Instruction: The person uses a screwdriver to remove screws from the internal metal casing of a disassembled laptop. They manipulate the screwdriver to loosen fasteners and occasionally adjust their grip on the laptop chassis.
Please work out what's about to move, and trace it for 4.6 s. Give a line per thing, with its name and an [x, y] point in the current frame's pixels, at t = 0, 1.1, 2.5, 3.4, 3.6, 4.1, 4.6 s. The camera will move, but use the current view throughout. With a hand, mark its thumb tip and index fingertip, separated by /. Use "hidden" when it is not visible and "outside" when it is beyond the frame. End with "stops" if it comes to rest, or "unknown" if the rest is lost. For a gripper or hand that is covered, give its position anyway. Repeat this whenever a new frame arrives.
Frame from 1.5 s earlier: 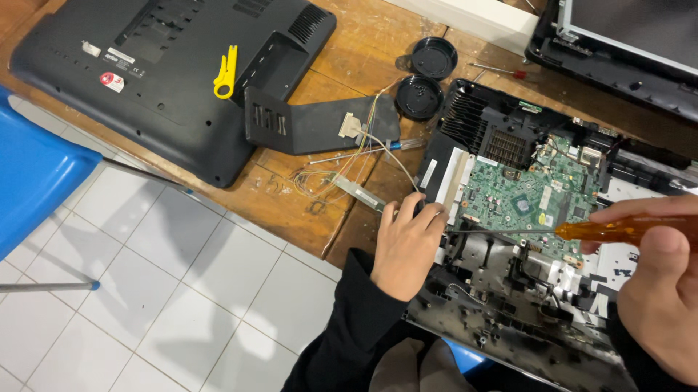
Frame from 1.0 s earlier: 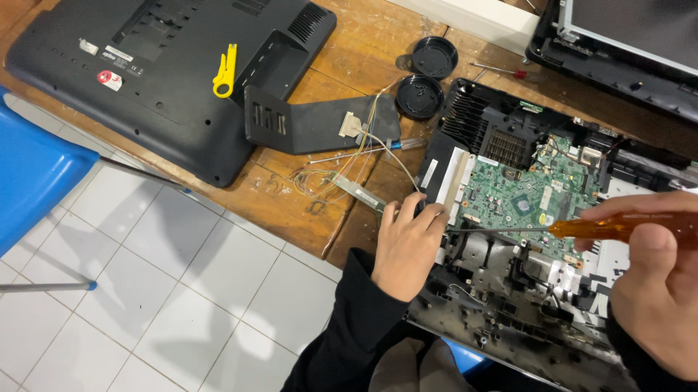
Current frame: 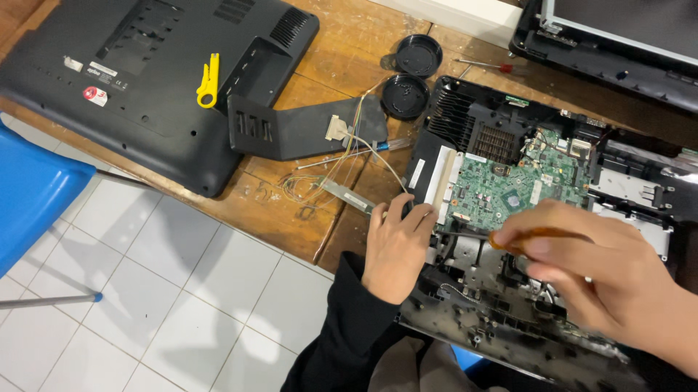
long screwdriver with orange handle: [506, 240] [502, 235] [524, 242] [525, 246] [523, 246] [526, 255] [539, 261]
right hand: [535, 264]/[510, 246] [572, 258]/[517, 226] [586, 285]/[558, 237] [591, 295]/[580, 242] [592, 287]/[575, 237] [573, 291]/[560, 248] [615, 289]/[587, 241]

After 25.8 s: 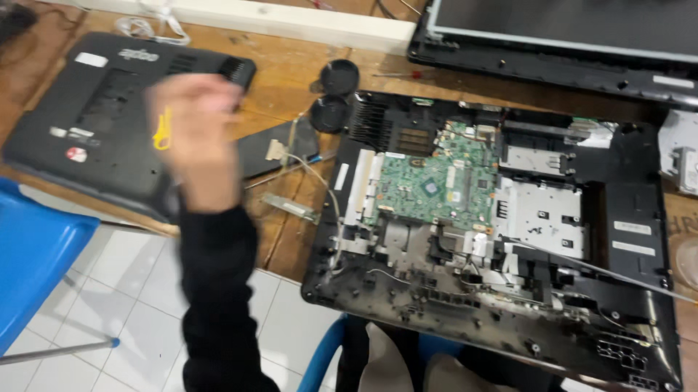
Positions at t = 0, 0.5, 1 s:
long screwdriver with orange handle: hidden [611, 278] [594, 281]
left hand: [205, 116]/[210, 122] [420, 249]/[421, 223] [420, 245]/[426, 235]

